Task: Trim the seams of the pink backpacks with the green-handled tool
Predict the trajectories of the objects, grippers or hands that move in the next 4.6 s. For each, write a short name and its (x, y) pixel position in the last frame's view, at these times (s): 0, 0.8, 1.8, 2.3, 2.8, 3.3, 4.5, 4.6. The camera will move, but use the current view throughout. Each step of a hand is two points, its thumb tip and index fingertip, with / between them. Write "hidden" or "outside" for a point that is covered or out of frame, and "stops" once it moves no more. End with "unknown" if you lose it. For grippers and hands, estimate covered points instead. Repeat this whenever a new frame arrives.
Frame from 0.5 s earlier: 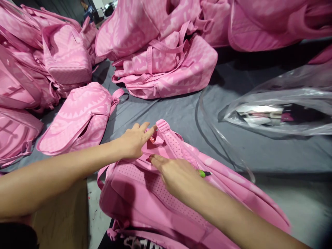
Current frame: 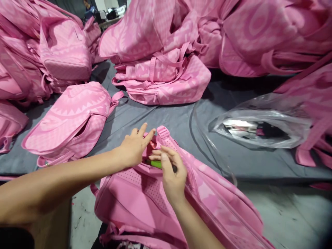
green-handled trimming tool: (160, 165) (156, 167) (157, 167) (154, 166) (180, 176) (189, 178) (190, 174) (184, 170)
pink patterned backpack: (174, 197) (170, 196) (169, 196) (169, 196) (164, 194) stops
left hand: (139, 153)/(154, 131) (139, 153)/(154, 130) (138, 152)/(153, 131) (138, 152)/(153, 131) (168, 154)/(195, 137) (165, 155)/(189, 139) (161, 152)/(181, 137) (162, 155)/(181, 136)
right hand: (165, 154)/(160, 147) (154, 166)/(149, 163) (155, 166)/(151, 165) (154, 166)/(151, 165) (175, 170)/(173, 171) (188, 175)/(182, 174) (188, 173)/(176, 170) (182, 168)/(176, 169)

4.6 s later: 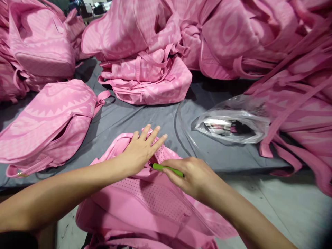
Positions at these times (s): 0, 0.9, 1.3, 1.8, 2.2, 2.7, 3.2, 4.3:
green-handled trimming tool: (168, 169) (157, 171) (155, 166) (155, 166) (156, 167) (161, 169) (155, 169) (155, 172)
pink patterned backpack: (148, 196) (145, 191) (144, 190) (142, 189) stops
right hand: (165, 168)/(160, 169) (158, 169)/(160, 176) (160, 170)/(162, 177) (162, 170)/(162, 177) (167, 172)/(166, 177) (164, 169)/(166, 177) (158, 167)/(158, 173) (156, 168)/(157, 175)

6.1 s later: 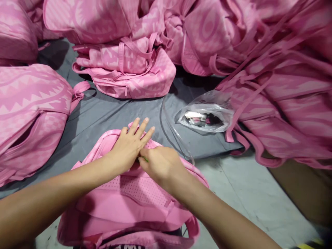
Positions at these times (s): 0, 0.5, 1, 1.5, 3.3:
green-handled trimming tool: (142, 157) (210, 135) (179, 125) (180, 125) (210, 130)
pink patterned backpack: (131, 194) (140, 182) (144, 169) (143, 182) (132, 208)
clear plastic bag of small items: (205, 115) (205, 115) (185, 112) (187, 114) (190, 117)
left hand: (136, 151)/(153, 129) (135, 152)/(151, 131) (131, 150)/(150, 131) (131, 152)/(149, 133) (108, 185)/(114, 171)
right hand: (144, 156)/(145, 162) (206, 135)/(200, 132) (179, 125)/(181, 119) (177, 128)/(183, 121) (197, 128)/(199, 131)

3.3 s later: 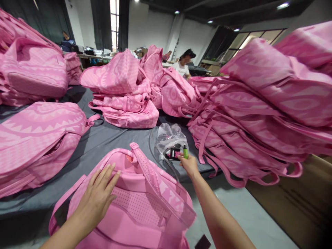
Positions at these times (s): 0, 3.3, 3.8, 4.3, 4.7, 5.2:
green-handled trimming tool: (186, 153) (122, 163) (146, 174) (147, 177) (150, 174) (148, 182)
pink patterned backpack: (132, 204) (105, 183) (121, 220) (126, 219) (135, 216) (140, 214)
left hand: (114, 188)/(121, 174) (119, 186)/(110, 169) (118, 195)/(118, 175) (131, 186)/(134, 183) (139, 182)/(139, 183) (139, 176)/(134, 177)
right hand: (177, 151)/(179, 154) (114, 170)/(114, 172) (142, 183)/(141, 183) (139, 177)/(139, 181) (144, 177)/(144, 182) (143, 190)/(136, 187)

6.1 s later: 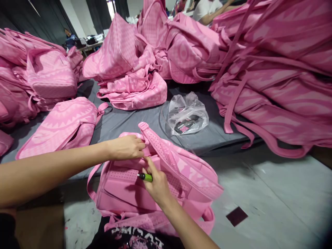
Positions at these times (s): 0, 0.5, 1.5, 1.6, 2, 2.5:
green-handled trimming tool: (147, 178) (155, 169) (216, 160) (211, 160) (209, 160) (205, 161)
pink patterned backpack: (156, 176) (154, 174) (156, 172) (155, 174) (153, 173) (152, 170)
left hand: (140, 155)/(139, 158) (148, 157)/(145, 159) (153, 153)/(151, 155) (156, 151)/(153, 154) (158, 151)/(158, 157) (156, 150)/(157, 161)
right hand: (145, 171)/(143, 157) (151, 166)/(149, 154) (202, 156)/(203, 152) (201, 156)/(200, 159) (198, 157)/(198, 165) (195, 156)/(197, 167)

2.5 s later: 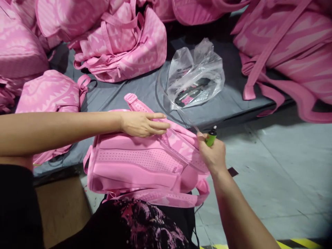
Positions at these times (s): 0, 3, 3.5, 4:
green-handled trimming tool: (211, 138) (95, 117) (73, 116) (76, 130)
pink patterned backpack: (146, 155) (61, 116) (68, 108) (35, 122)
left hand: (149, 134)/(151, 145) (26, 138)/(24, 128) unknown
right hand: (199, 134)/(200, 145) (80, 117)/(88, 115) (54, 120)/(69, 108) (66, 134)/(67, 130)

